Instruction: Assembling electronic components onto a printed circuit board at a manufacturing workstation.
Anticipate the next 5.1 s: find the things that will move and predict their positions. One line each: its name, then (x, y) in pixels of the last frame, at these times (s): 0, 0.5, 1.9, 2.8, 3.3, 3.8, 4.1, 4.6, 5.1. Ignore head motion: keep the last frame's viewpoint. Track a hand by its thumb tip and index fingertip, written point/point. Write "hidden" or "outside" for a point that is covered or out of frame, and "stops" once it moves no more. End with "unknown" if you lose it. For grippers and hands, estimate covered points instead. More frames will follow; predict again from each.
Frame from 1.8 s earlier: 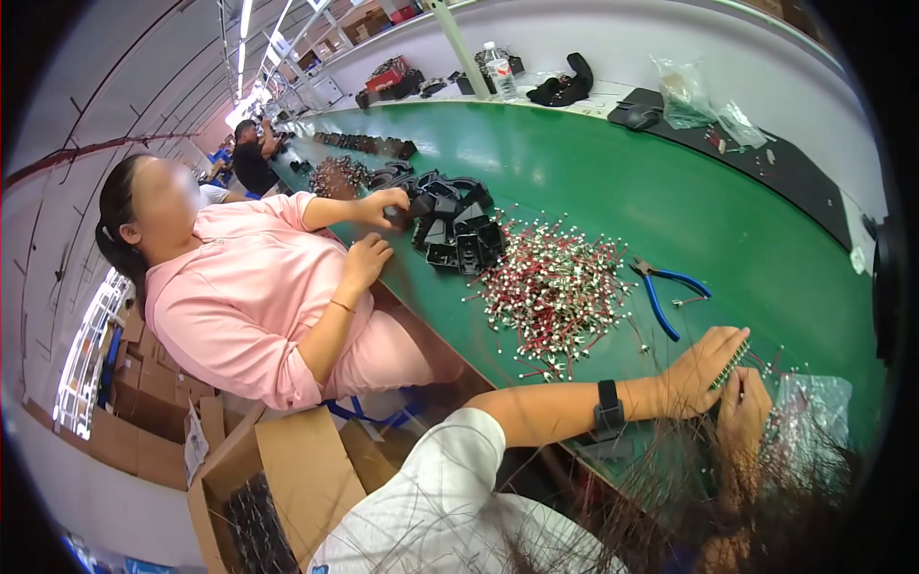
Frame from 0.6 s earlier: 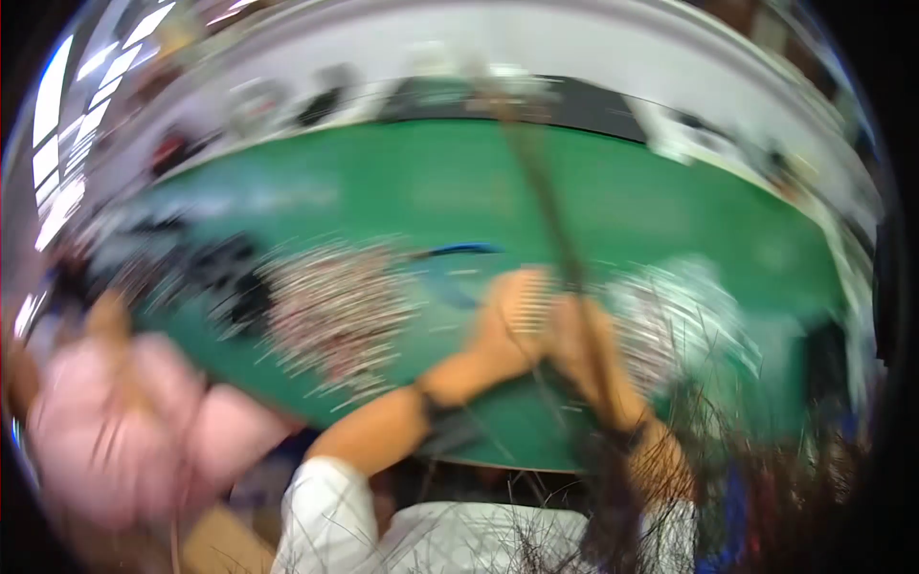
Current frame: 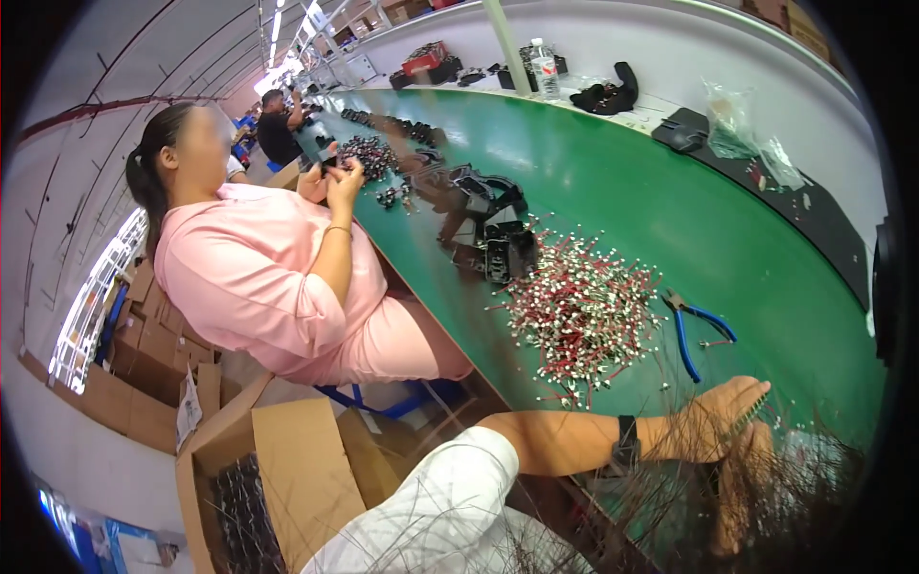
green circuit board panel with white connectors: (750, 412) (753, 413) (750, 414) (740, 383) (731, 401) stops
left hand: (737, 431)/(766, 383) (739, 432)/(768, 383) (735, 435)/(768, 385) (740, 397)/(750, 348) (729, 416)/(751, 372) (725, 417)/(756, 375) stops
right hand: (751, 427)/(747, 429) (753, 426)/(751, 431) (715, 452)/(726, 448) (751, 444)/(754, 436) (740, 429)/(743, 428) stops

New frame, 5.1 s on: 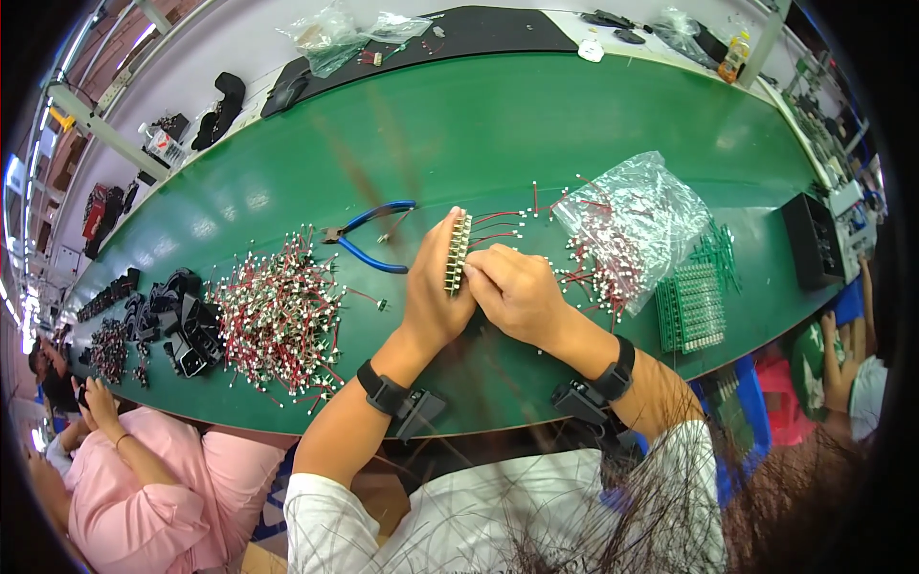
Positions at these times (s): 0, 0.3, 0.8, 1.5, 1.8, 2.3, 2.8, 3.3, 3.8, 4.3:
green circuit board panel with white connectors: (458, 253) (465, 250) hidden hidden hidden (426, 222) (448, 240) (446, 247) (448, 247) (453, 251)
red and black wire with white plugs: hidden hidden hidden hidden hidden hidden (475, 287) (470, 276) (466, 265) (460, 268)
left hand: (471, 263)/(455, 210) (476, 263)/(462, 207) (505, 258)/(493, 208) (506, 182)/(492, 153) (503, 195)/(493, 167) (436, 231)/(419, 194) (458, 252)/(440, 206) (459, 262)/(440, 212) (463, 265)/(445, 213) (464, 264)/(451, 211)
right hand: (474, 269)/(471, 264) (480, 265)/(486, 264) (522, 245)/(524, 246) (550, 201)/(541, 184) (537, 190)/(524, 172) (501, 263)/(478, 210) (491, 284)/(483, 257) (470, 273)/(450, 244) (469, 267)/(471, 253) (467, 269)/(466, 262)

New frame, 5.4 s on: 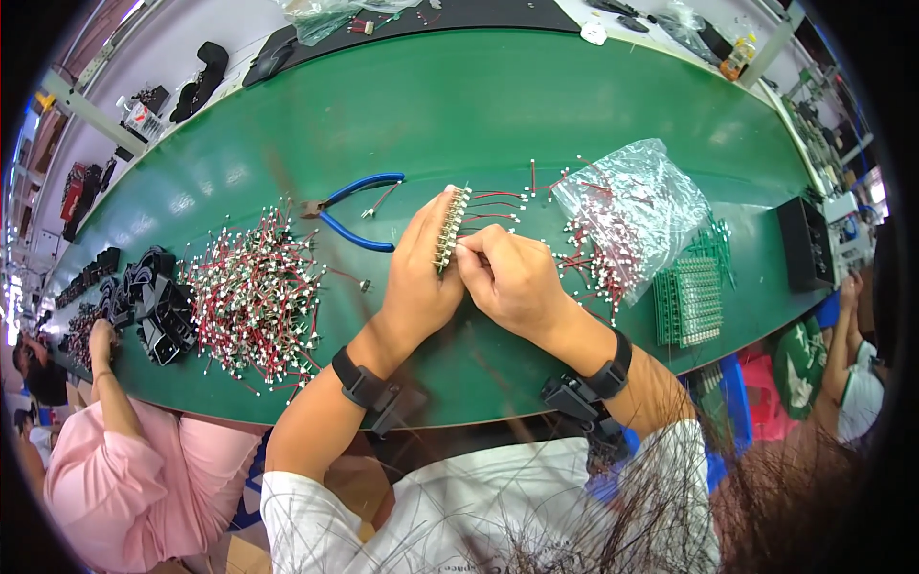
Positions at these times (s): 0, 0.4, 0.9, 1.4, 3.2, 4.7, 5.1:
green circuit board panel with white connectors: (452, 230) (453, 227) (404, 207) (415, 202) (431, 206) (411, 202) (421, 214)
red and black wire with white plugs: (459, 247) (454, 238) (447, 228) (454, 223) (467, 226) (450, 220) hidden
small bunch of red wires with white plugs: hidden hidden hidden hidden (509, 270) (523, 193) (515, 215)
left hand: (456, 243)/(453, 192) (459, 241)/(454, 191) (412, 221)/(393, 169) (417, 217)/(402, 163) (431, 221)/(419, 166) (421, 216)/(392, 165) (432, 228)/(406, 175)
right hand: (461, 248)/(470, 246) (460, 246)/(469, 244) (477, 242)/(479, 239) (569, 199)/(567, 184) (530, 284)/(533, 263) (523, 208)/(514, 203) (515, 205)/(498, 215)

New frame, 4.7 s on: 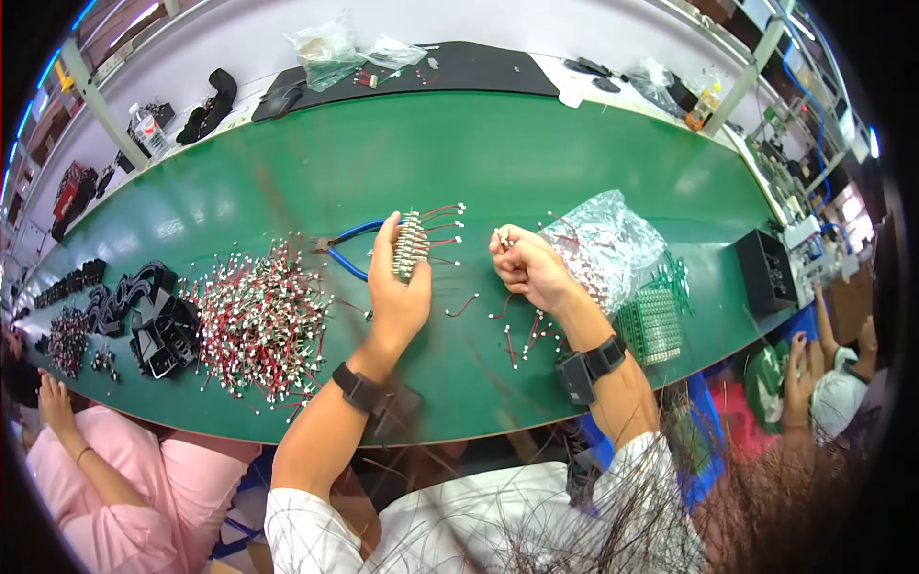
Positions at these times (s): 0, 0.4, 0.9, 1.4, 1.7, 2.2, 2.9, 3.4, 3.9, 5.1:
green circuit board panel with white connectors: (411, 245) (419, 256) (428, 263) (442, 272) (444, 272) (451, 274) (455, 276) (455, 275) (452, 268) (397, 244)
small bunch of red wires with white plugs: (505, 241) (500, 259) (479, 302) (484, 313) (487, 310) (484, 314) (487, 317) (484, 314) (481, 304) (459, 296)
left hand: (418, 259)/(397, 212) (429, 268)/(408, 222) (440, 277)/(418, 228) (453, 290)/(433, 235) (456, 290)/(436, 234) (464, 292)/(447, 232) (466, 290)/(450, 232) (462, 289)/(452, 232) (455, 284)/(447, 226) (411, 258)/(389, 215)
right hand: (505, 254)/(498, 250) (500, 250)/(486, 259) (477, 294)/(469, 287) (458, 308)/(453, 299) (461, 302)/(458, 292) (463, 300)/(462, 293) (466, 302)/(465, 295) (466, 298)/(469, 294) (459, 292)/(461, 284) (461, 301)/(456, 299)

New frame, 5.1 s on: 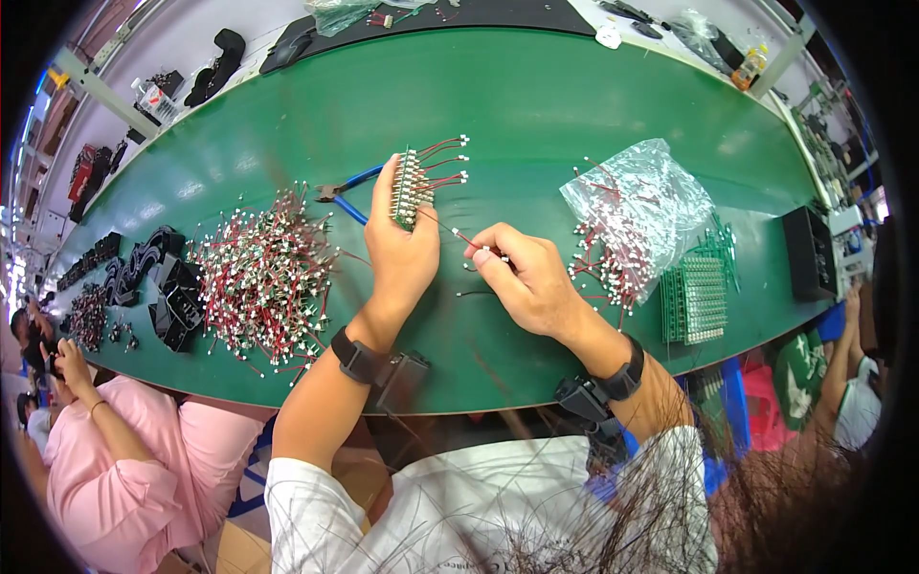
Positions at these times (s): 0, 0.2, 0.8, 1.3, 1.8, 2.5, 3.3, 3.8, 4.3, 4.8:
green circuit board panel with white connectors: (411, 188) (425, 193) (418, 193) (468, 217) (476, 222) (479, 222) (480, 222) (480, 223) (477, 219) (484, 212)
small bunch of red wires with white plugs: (480, 248) (488, 245) (499, 248) (515, 266) (521, 269) (525, 261) (520, 263) (522, 263) (518, 260) (517, 256)
left hand: (427, 204)/(401, 156) (438, 207)/(414, 156) (432, 206)/(406, 157) (478, 235)/(458, 169) (493, 242)/(473, 176) (492, 241)/(473, 176) (492, 242)/(476, 177) (492, 242)/(478, 177) (483, 238)/(475, 172) (480, 239)/(479, 173)
right hand: (481, 254)/(476, 252) (487, 247)/(482, 245) (489, 246)/(481, 237) (480, 253)/(477, 242) (486, 249)/(486, 238) (486, 246)/(490, 237) (484, 251)/(491, 247) (485, 250)/(492, 247) (486, 249)/(492, 243) (486, 243)/(493, 238)

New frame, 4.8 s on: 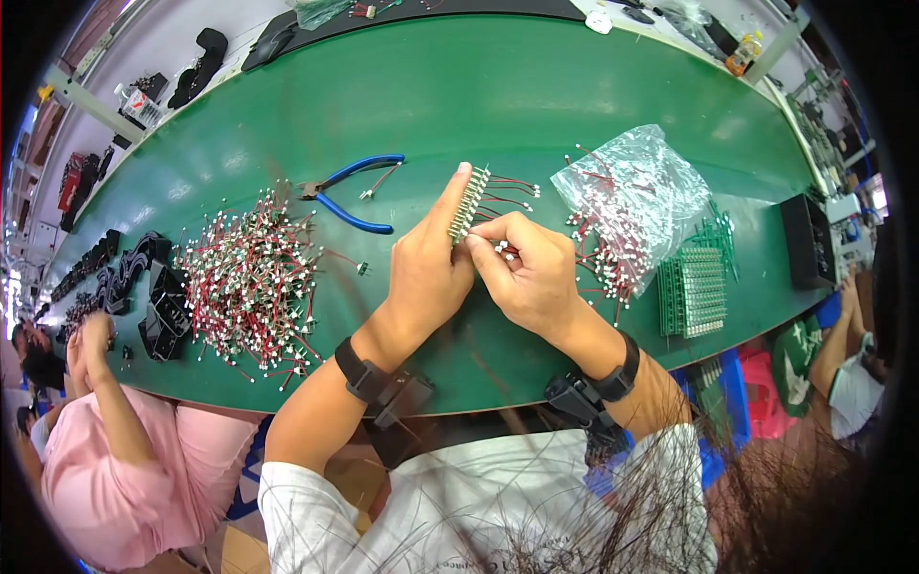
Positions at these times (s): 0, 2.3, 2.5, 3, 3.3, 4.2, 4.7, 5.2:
green circuit board panel with white connectors: (470, 205) (458, 215) (462, 218) (465, 226) (461, 227) (420, 204) (439, 213) (455, 225)
small bunch of red wires with white plugs: (505, 251) (523, 216) (525, 214) (523, 221) (522, 223) (500, 221) (510, 219) (515, 222)
left hand: (467, 233)/(463, 165) (465, 240)/(461, 175) (466, 238)/(467, 179) (464, 246)/(471, 189) (461, 246)/(472, 191) (434, 209)/(410, 165) (453, 230)/(437, 174) (464, 247)/(458, 186)
right hand: (472, 238)/(479, 233) (499, 208)/(503, 204) (501, 212)/(507, 208) (499, 219)/(516, 217) (499, 218)/(507, 215) (495, 222)/(498, 208) (493, 219)/(496, 210) (481, 221)/(490, 215)

